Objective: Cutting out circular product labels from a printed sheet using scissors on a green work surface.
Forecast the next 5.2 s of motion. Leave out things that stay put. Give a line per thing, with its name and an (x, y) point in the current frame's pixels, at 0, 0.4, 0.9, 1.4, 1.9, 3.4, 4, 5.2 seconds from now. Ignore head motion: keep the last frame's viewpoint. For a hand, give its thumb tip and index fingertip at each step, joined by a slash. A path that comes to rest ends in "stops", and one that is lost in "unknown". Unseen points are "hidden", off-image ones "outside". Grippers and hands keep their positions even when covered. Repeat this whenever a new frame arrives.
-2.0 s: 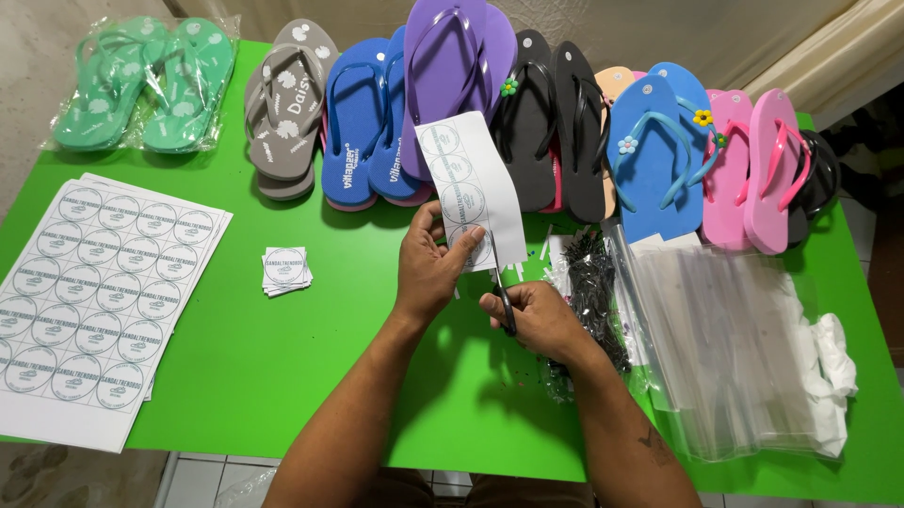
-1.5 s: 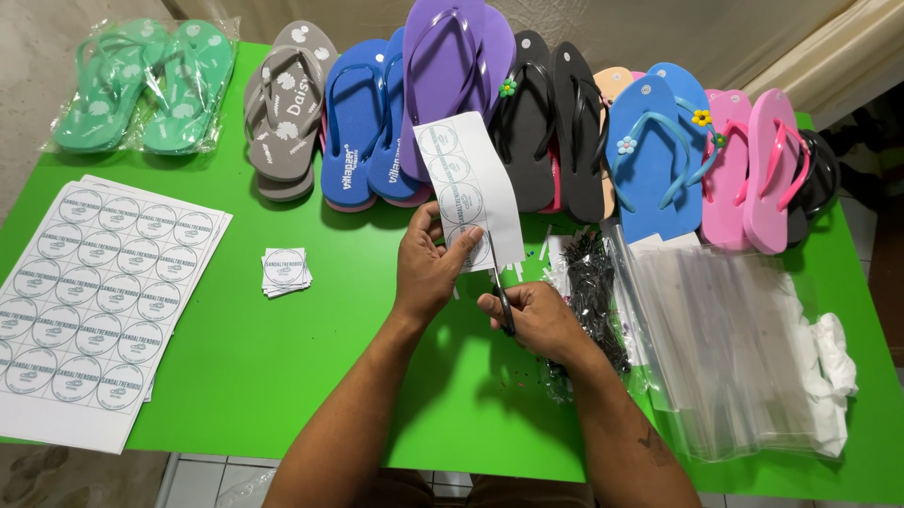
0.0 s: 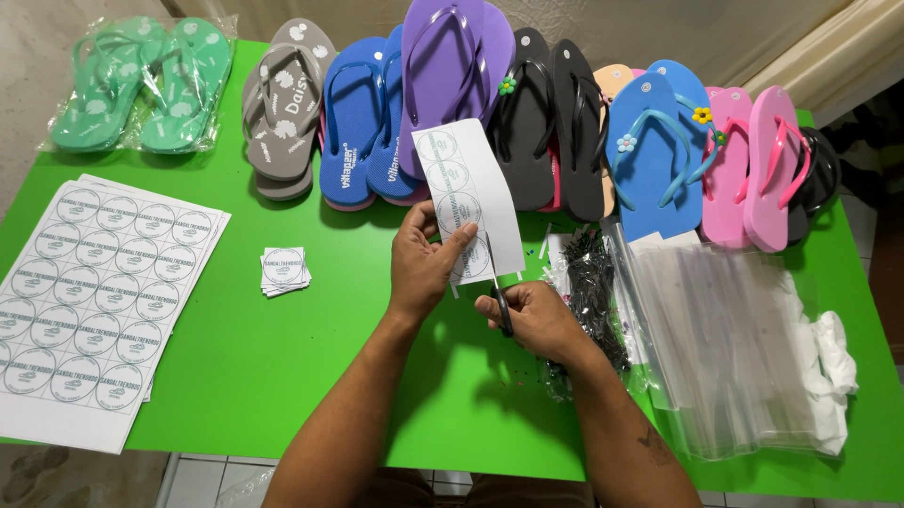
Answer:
white paper strip with round labels: (470, 199) (471, 199) (471, 199) (474, 204) (476, 208) (456, 204) (458, 208) (470, 218)
left hand: (476, 226)/(458, 209) (477, 227)/(459, 210) (476, 227)/(458, 210) (479, 229)/(461, 211) (483, 231)/(464, 212) (452, 200)/(449, 213) (455, 207)/(451, 224) (456, 216)/(448, 232)

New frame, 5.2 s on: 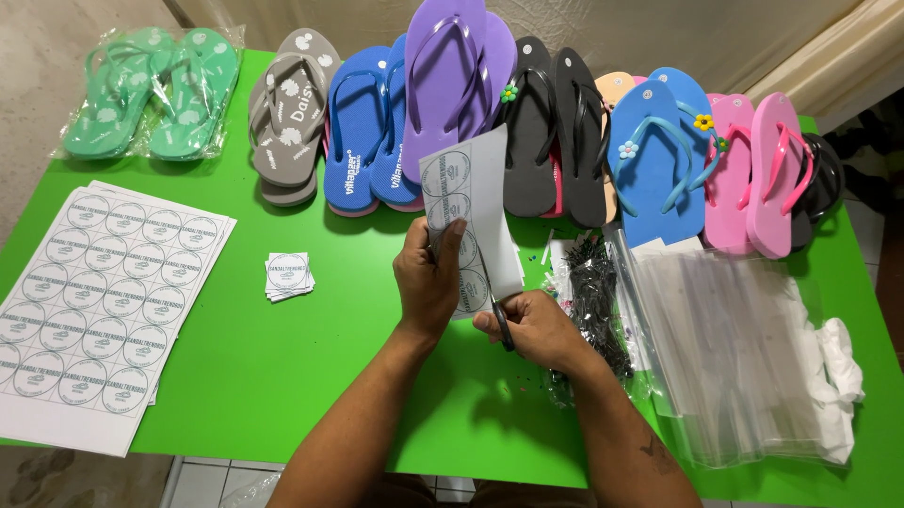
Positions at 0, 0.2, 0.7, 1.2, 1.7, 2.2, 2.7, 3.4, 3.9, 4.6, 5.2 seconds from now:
white paper strip with round labels: (472, 224) (475, 234) (471, 224) (467, 221) (483, 234) (480, 230) (478, 229) (461, 234) (467, 242) stops
left hand: (458, 222)/(450, 238) (462, 223)/(454, 237) (459, 223)/(451, 234) (458, 223)/(452, 233) (472, 230)/(464, 242) (470, 231)/(463, 243) (470, 231)/(464, 241) (444, 210)/(441, 219) (454, 219)/(451, 227) stops

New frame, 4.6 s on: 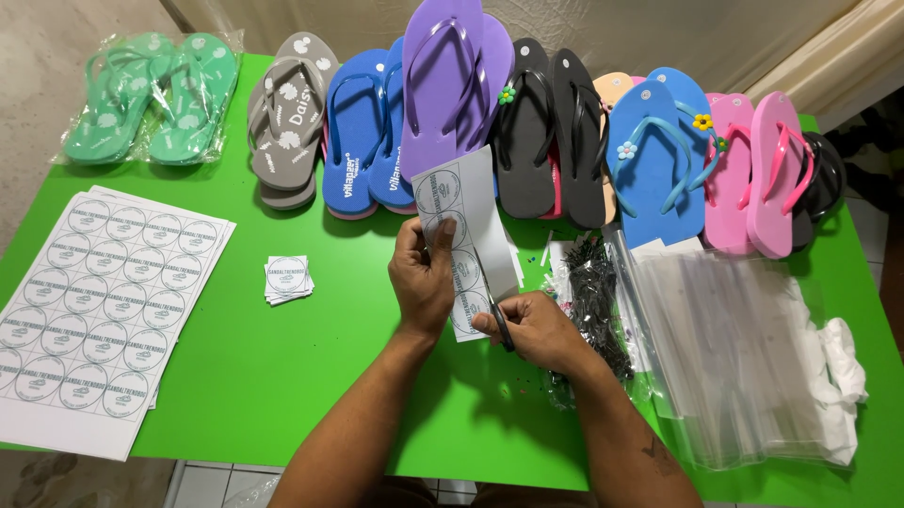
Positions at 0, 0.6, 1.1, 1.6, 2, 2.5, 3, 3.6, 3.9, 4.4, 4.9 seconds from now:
white paper strip with round labels: (465, 243) (464, 242) (469, 245) (469, 246) (475, 250) (474, 250) (474, 250) (481, 252) (480, 252) (480, 252) (469, 258)
left hand: (451, 222)/(449, 228) (457, 221)/(451, 227) (462, 225)/(456, 231) (462, 225)/(456, 231) (470, 229)/(461, 232) (471, 229)/(463, 233) (468, 231)/(460, 234) (477, 235)/(468, 235) (478, 235)/(469, 234) (476, 235)/(467, 235) (457, 218)/(448, 219)

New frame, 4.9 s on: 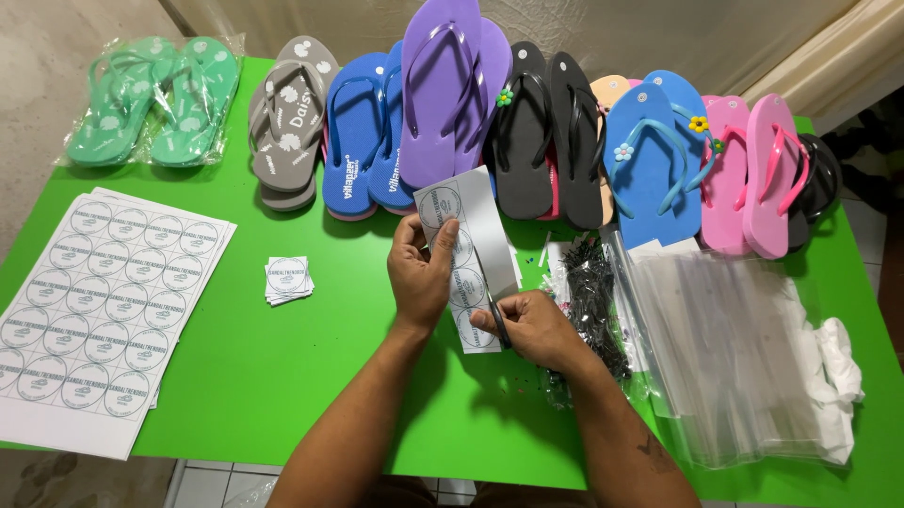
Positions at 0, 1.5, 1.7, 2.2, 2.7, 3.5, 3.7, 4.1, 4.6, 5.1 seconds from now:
white paper strip with round labels: (468, 258) (473, 264) (471, 264) (476, 270) (476, 271) stops
left hand: (455, 219)/(447, 220) (463, 224)/(452, 223) (459, 225)/(451, 226) (469, 231)/(457, 230) stops

